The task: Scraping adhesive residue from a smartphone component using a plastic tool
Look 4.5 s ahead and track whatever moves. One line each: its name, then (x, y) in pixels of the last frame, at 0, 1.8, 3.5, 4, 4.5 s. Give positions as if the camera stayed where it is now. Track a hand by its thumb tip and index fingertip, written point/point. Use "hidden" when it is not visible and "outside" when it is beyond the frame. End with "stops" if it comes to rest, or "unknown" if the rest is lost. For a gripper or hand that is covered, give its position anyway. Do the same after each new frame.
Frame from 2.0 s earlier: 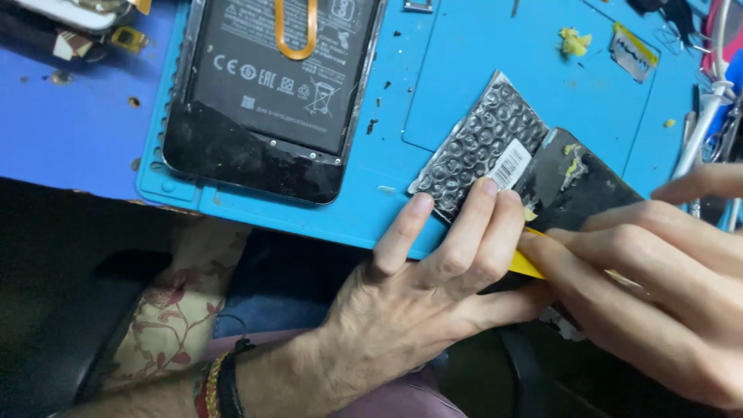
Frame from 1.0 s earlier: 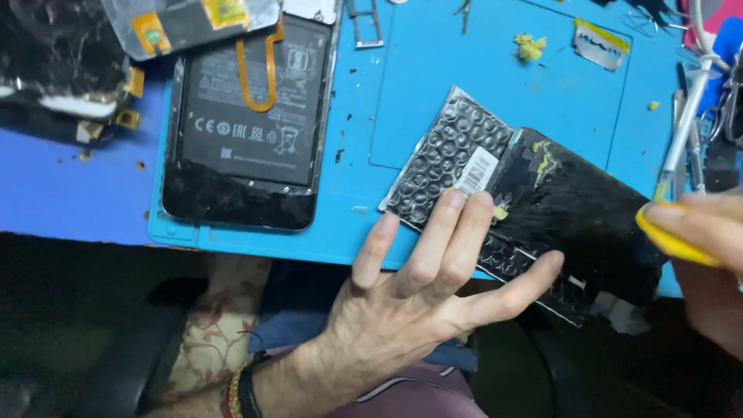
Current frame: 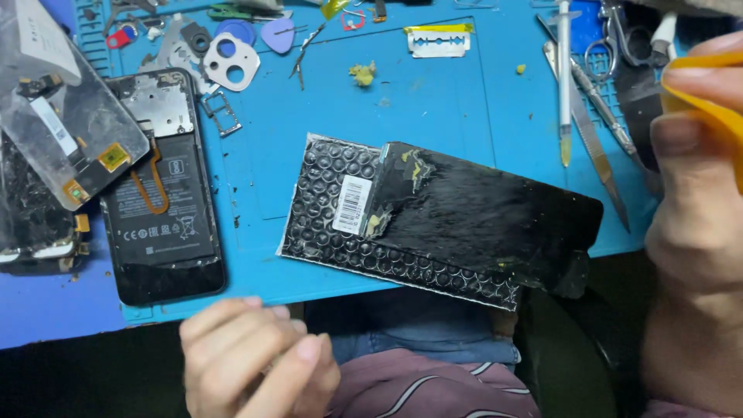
yellow plastic scraper card: (711, 99) (646, 78) (617, 136) (605, 132) (584, 112)
right hand: (684, 128)/(677, 72) (581, 90)/(618, 93) (545, 138)/(560, 103) (538, 150)/(552, 98) (525, 125)/(551, 89)

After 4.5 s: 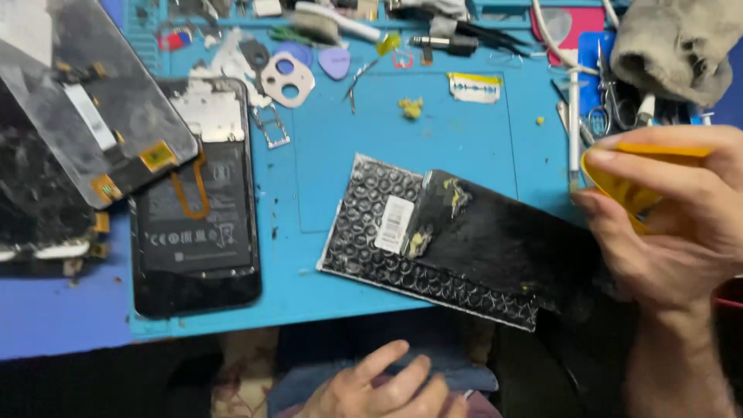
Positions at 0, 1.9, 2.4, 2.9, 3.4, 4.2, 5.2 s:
yellow plastic scraper card: (636, 180) hidden (498, 218) (508, 224) (512, 219) (512, 216) (496, 209)
black phone screen panel with glue residue: (502, 240) (533, 272) (513, 257) (520, 262) (511, 251) (509, 250) (493, 251)
left hand: (460, 407)/(445, 388) (442, 290)/(460, 241) (441, 292)/(462, 255) (445, 298)/(462, 256) (447, 294)/(466, 248) (452, 294)/(467, 253) (458, 296)/(475, 248)

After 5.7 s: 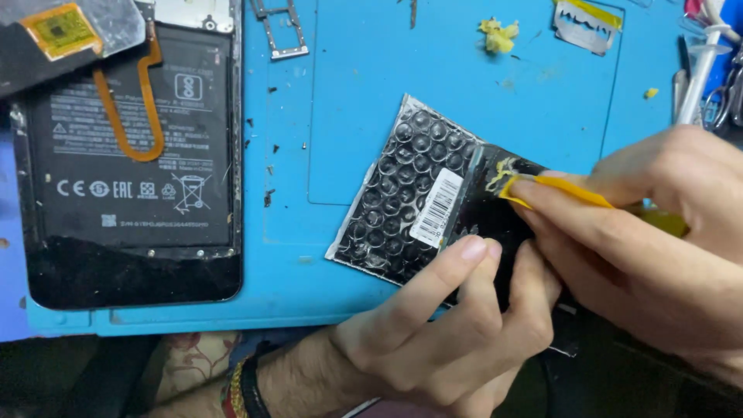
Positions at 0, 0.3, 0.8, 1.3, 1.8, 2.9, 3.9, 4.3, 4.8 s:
yellow plastic scraper card: (578, 194) (576, 189) (634, 233) (607, 231) (588, 223) (537, 203) (587, 211) (562, 202) (577, 213)
black phone screen panel with glue residue: (517, 235) (518, 237) (549, 270) (557, 293) (541, 276) (498, 267) (543, 272) (531, 259) (547, 287)
left hand: (530, 330)/(550, 251) (528, 339)/(542, 258) (546, 328)/(553, 321) (541, 355)/(549, 295) (520, 329)/(541, 265) (510, 345)/(537, 270) (525, 318)/(539, 260) (531, 330)/(548, 259) (525, 342)/(548, 268)
right hand: (531, 205)/(521, 180) (526, 200)/(518, 173) (573, 235)/(571, 212) (552, 232)/(534, 209) (537, 240)/(515, 206) (496, 223)/(475, 195) (537, 222)/(515, 204) (518, 218)/(498, 191) (528, 219)/(500, 190)

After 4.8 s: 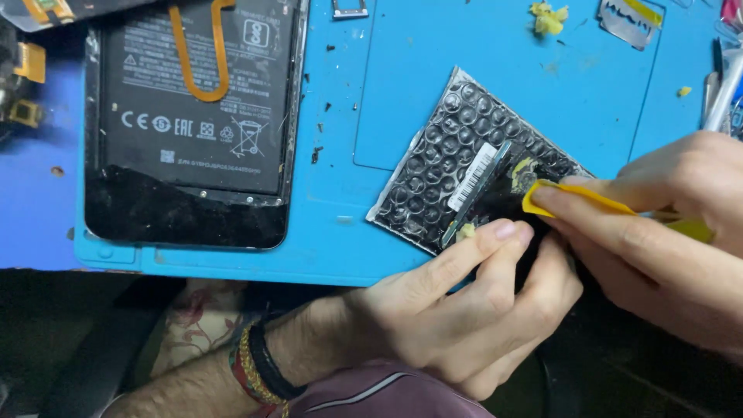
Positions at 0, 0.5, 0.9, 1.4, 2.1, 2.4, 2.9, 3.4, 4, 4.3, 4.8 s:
yellow plastic scraper card: (601, 202) (596, 198) (579, 198) (580, 202) (580, 200) (588, 210) (596, 202) (578, 182) (596, 193) (599, 192) (581, 176)
black phone screen panel with glue residue: (575, 261) (569, 271) (555, 265) (552, 274) (555, 281) (563, 287) (568, 280) (575, 282) (580, 276) (578, 271) (570, 271)
left hand: (553, 308)/(574, 247) (541, 313)/(566, 247) (537, 322)/(566, 254) (525, 333)/(554, 264) (523, 332)/(551, 263) (527, 334)/(556, 260) (533, 324)/(562, 254) (542, 329)/(573, 255) (552, 332)/(578, 254) (551, 325)/(577, 254) (543, 341)/(574, 258)
right hand: (551, 208)/(528, 177) (545, 215)/(524, 187) (524, 211)/(514, 183) (526, 211)/(513, 183) (528, 216)/(510, 189) (532, 214)/(516, 186) (537, 211)/(531, 185) (532, 196)/(519, 172) (538, 208)/(525, 178) (539, 211)/(527, 177) (532, 187)/(524, 169)

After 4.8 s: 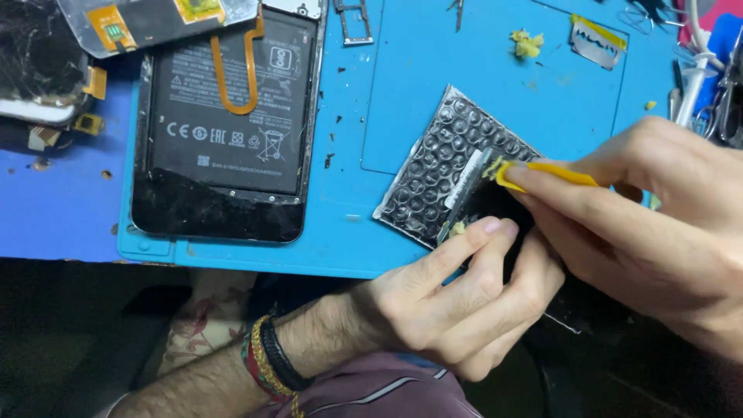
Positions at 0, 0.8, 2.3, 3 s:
yellow plastic scraper card: (564, 174) (554, 163) (565, 192) (547, 173)
black phone screen panel with glue residue: (555, 253) (542, 247) (542, 251) (533, 245)
right hand: (522, 185)/(515, 170) (515, 175)/(508, 160) (522, 203)/(507, 177) (508, 188)/(501, 169)

